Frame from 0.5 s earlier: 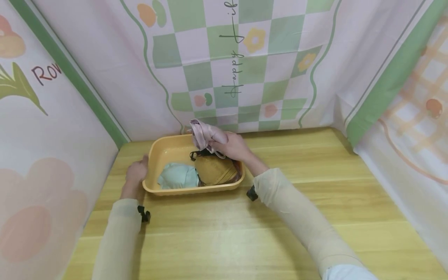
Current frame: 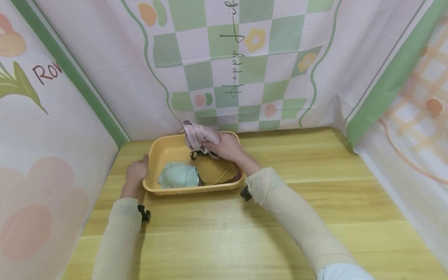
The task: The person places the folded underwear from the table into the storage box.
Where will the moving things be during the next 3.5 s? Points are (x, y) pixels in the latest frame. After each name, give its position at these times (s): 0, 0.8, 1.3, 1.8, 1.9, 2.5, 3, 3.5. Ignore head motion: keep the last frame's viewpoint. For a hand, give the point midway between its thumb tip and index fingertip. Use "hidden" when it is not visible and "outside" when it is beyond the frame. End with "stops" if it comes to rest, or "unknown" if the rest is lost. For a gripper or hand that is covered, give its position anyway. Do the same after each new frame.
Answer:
folded pale pink underwear: (199, 136) (185, 139) (180, 139) (175, 143) (174, 144) (179, 154) stops
right hand: (214, 144) (202, 146) (198, 146) (192, 146) (193, 146) (195, 148) (196, 148) (199, 152)

